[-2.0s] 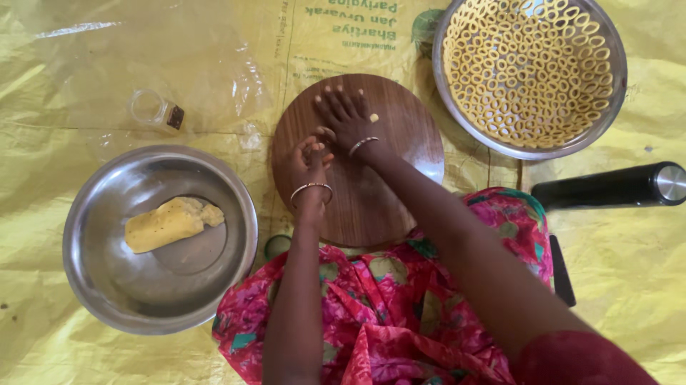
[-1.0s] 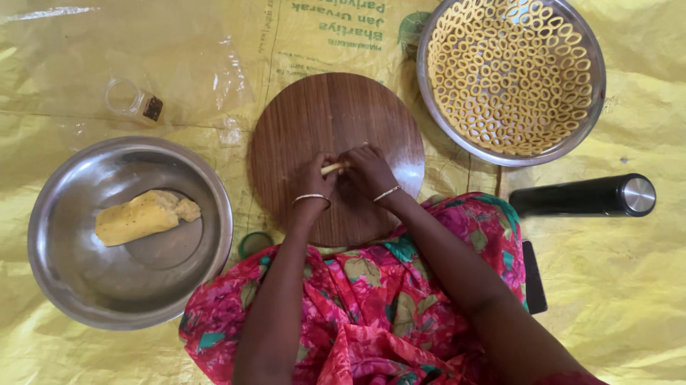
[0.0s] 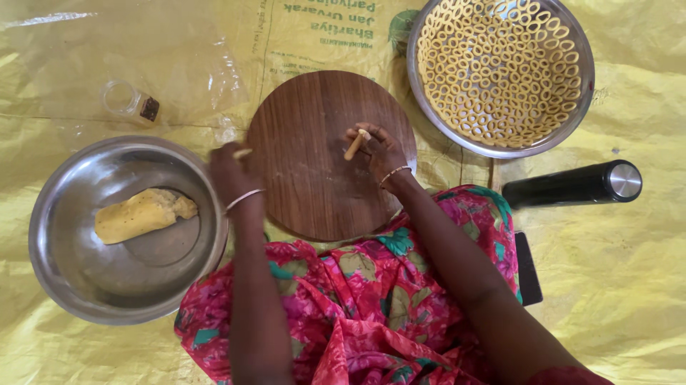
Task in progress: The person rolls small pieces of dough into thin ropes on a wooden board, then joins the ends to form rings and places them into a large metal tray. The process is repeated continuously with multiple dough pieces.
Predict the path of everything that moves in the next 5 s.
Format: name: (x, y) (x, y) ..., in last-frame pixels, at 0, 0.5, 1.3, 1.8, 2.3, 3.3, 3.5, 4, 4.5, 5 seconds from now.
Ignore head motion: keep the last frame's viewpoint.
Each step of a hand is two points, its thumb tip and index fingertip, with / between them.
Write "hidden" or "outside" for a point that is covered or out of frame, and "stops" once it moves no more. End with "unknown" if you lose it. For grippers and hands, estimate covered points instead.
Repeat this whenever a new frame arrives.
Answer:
yellow dough rope: (355, 145) (351, 157) (347, 161) (345, 163) (327, 140) (331, 163) (332, 152) (337, 164) (334, 135) (340, 151)
small yellow dough scrap: (242, 153) (212, 186) (166, 238) stops
left hand: (245, 160)/(242, 151) (200, 175)/(181, 177) (287, 162)/(275, 154) (289, 166)/(275, 155) (291, 164)/(278, 158) (297, 166)/(285, 159) (296, 164)/(284, 159) (294, 165)/(282, 161) (288, 164)/(281, 160) (296, 166)/(285, 159)
right hand: (366, 135)/(359, 128) (354, 157)/(353, 142) (306, 118)/(317, 81) (347, 200)/(351, 163) (309, 155)/(315, 118) (326, 199)/(326, 165) (325, 177)/(335, 139) (340, 206)/(349, 159) (322, 145)/(335, 101) (329, 195)/(339, 149)

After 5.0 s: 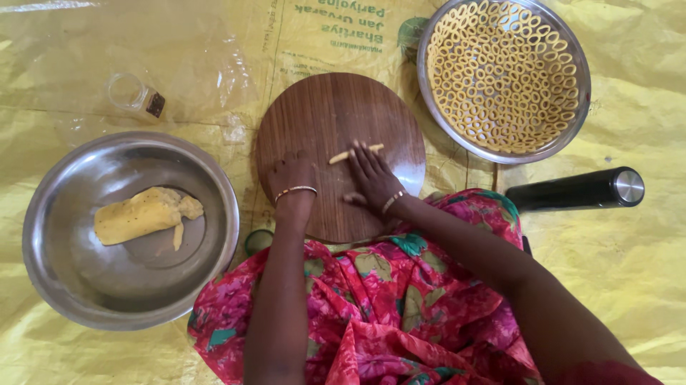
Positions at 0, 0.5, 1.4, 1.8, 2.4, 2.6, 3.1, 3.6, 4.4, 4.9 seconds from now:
yellow dough rope: (356, 153) (352, 147) (350, 159) (335, 132) (343, 142) (336, 131) (343, 159) (340, 142) (340, 134) (349, 146)
left hand: (314, 166)/(302, 160) (310, 167)/(302, 160) (310, 167)/(305, 164) (310, 168)/(297, 157) (306, 163)/(297, 154) (305, 162)/(293, 148) (304, 161)/(295, 157) (305, 163)/(296, 155) (308, 166)/(296, 160) (304, 167)/(300, 164)
right hand: (344, 196)/(354, 151) (333, 182)/(343, 138) (326, 208)/(328, 165) (293, 145)/(301, 105) (307, 173)/(304, 135) (292, 146)/(297, 109) (331, 196)/(334, 158) (317, 161)/(327, 119) (335, 139)/(351, 97) (356, 160)/(369, 122)

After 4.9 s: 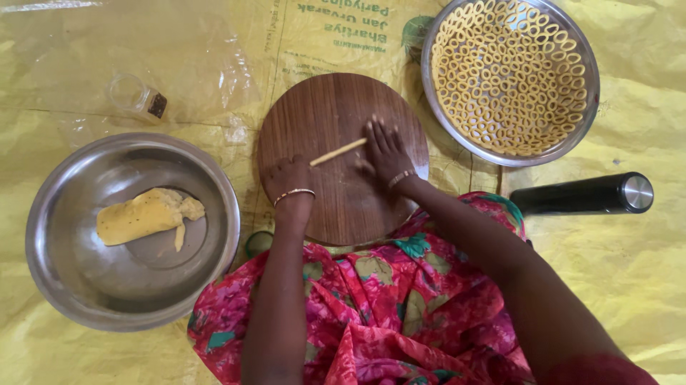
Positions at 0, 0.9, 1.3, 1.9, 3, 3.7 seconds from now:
yellow dough rope: (349, 147) (349, 132) (366, 159) (354, 130) (359, 150) (353, 130)
right hand: (356, 161)/(370, 122) (359, 138)/(372, 98) (390, 177)/(399, 138) (341, 135)/(354, 92) (341, 181)/(352, 133) (316, 151)/(331, 107)

